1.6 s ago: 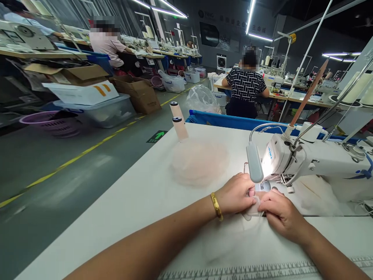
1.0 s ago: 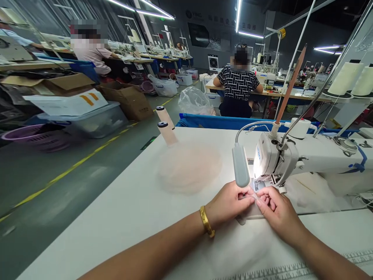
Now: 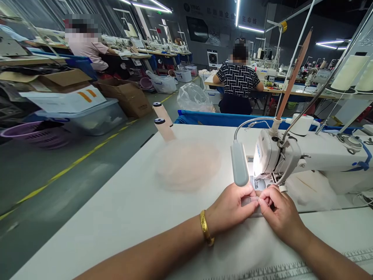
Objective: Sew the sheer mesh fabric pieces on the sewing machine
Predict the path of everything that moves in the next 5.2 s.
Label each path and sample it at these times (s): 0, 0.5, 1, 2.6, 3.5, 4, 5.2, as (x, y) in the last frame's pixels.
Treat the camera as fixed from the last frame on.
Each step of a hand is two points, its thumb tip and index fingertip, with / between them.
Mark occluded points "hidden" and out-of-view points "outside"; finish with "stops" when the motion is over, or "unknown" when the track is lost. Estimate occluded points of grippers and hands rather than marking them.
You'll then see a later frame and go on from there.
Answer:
sheer pale pink mesh piece: (249, 235) (247, 235) (247, 235) (253, 207) (255, 201) (257, 200) (256, 192)
left hand: (256, 202)/(251, 209) (256, 203)/(257, 200) (254, 200)/(250, 206) unknown
right hand: (263, 199)/(263, 206) (261, 199)/(262, 206) (262, 197)/(263, 205) (267, 202)/(255, 196) (265, 200)/(261, 207) (270, 205)/(265, 212) (270, 195)/(258, 192)

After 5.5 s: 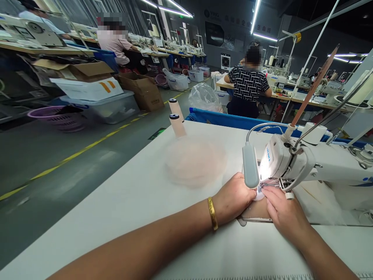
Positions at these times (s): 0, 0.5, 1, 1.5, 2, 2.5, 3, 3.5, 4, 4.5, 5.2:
sheer pale pink mesh piece: (259, 194) (256, 206) (261, 205) (263, 200) (263, 200) (261, 195) (263, 191) (263, 191) (254, 190) (243, 186) (190, 170)
left hand: (253, 193)/(252, 201) (253, 191)/(249, 194) (252, 205)/(250, 211) (254, 209)/(257, 213) (254, 208)/(257, 212) (254, 198)/(255, 203) (258, 198)/(254, 200) (255, 196)/(254, 200) (257, 177)/(255, 175) (235, 181)/(234, 172) (190, 149)/(189, 145)
right hand: (273, 199)/(261, 191) (275, 203)/(261, 198) (281, 205)/(266, 205) (274, 210)/(262, 213) (276, 208)/(261, 207) (272, 204)/(261, 195) (269, 200)/(262, 204) (272, 204)/(260, 204) (270, 199)/(261, 190) (259, 218)/(243, 208) (210, 154)/(214, 163)

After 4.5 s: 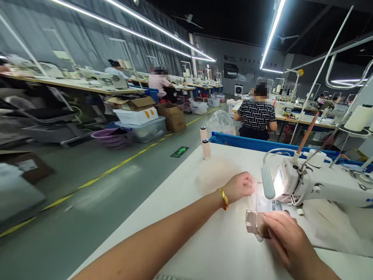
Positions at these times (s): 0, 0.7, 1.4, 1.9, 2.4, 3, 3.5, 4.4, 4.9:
sheer pale pink mesh piece: (259, 201) (218, 184) (221, 176) hidden hidden hidden hidden hidden hidden
sheer pale pink mesh piece: hidden hidden hidden (328, 220) (292, 241) (278, 262) (278, 257) (278, 249) (278, 250)
left hand: (253, 196)/(252, 188) (220, 167)/(218, 164) unknown
right hand: (274, 230)/(261, 218) (233, 171)/(235, 179) (267, 235)/(265, 238) (338, 220)/(332, 222) (311, 245)/(302, 246) (284, 258)/(282, 267) (281, 260)/(278, 217) (280, 220)/(282, 228) (279, 219)/(280, 227)

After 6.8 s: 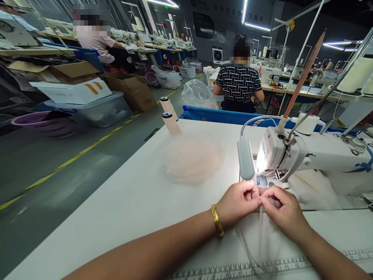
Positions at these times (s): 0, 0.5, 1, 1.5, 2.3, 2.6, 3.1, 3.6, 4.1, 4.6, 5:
sheer pale pink mesh piece: (261, 231) (261, 229) (261, 227) (261, 227) (263, 228) (263, 228) (261, 230) (263, 228) (263, 218) (262, 209) (261, 200)
left hand: (263, 202)/(255, 202) (264, 201)/(256, 197) (258, 197)/(256, 197) (259, 197)/(256, 197) (267, 201)/(265, 194) (266, 201)/(259, 201) (254, 196)/(254, 196) (256, 197)/(256, 204) (255, 198)/(259, 198) (257, 205)/(255, 198) (251, 198)/(252, 206)
right hand: (264, 199)/(263, 205) (263, 199)/(262, 200) (261, 196)/(259, 195) (263, 196)/(262, 198) (264, 196)/(263, 201) (264, 195)/(264, 201) (263, 193)/(263, 195) (264, 194)/(261, 198) (268, 191)/(260, 190) (269, 191)/(261, 186) (269, 206)/(265, 211)

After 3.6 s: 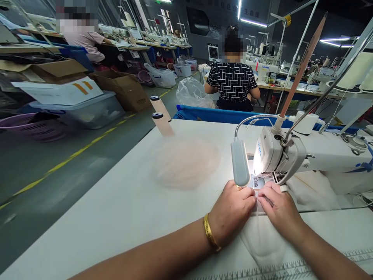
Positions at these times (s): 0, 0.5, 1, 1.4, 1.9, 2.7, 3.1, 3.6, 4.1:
sheer pale pink mesh piece: (261, 232) (262, 221) (260, 212) (259, 203) (266, 190) (259, 206) (260, 200) (262, 191) (259, 199)
left hand: (254, 200)/(254, 206) (253, 201)/(257, 200) (255, 208)/(253, 200) (249, 201)/(250, 210) (254, 195)/(251, 199) (252, 205)/(254, 213) (252, 195)/(252, 202) (250, 187)/(255, 195) (249, 205)/(251, 213)
right hand: (263, 196)/(259, 200) (266, 192)/(258, 192) (268, 192)/(259, 187) (268, 209)/(263, 214) (274, 187)/(269, 196) (262, 213)/(262, 214) (257, 218)/(256, 199) (269, 189)/(263, 195) (265, 208)/(261, 212)

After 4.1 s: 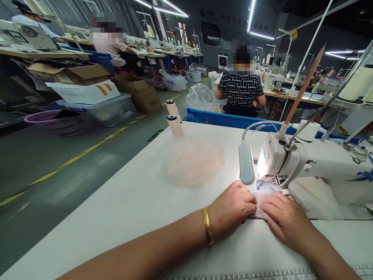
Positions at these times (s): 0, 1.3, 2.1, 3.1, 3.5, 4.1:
sheer pale pink mesh piece: (261, 202) (260, 192) (258, 208) (259, 200) (259, 195) (258, 189)
left hand: (251, 208)/(252, 216) (253, 190)/(251, 196) (251, 207)/(246, 214) (249, 217)/(247, 226) (247, 206)/(247, 213) (251, 189)/(249, 196)
right hand: (266, 212)/(262, 215) (267, 199)/(259, 191) (273, 209)/(263, 214) (272, 213)/(259, 215) (272, 205)/(259, 205) (273, 197)/(260, 185)

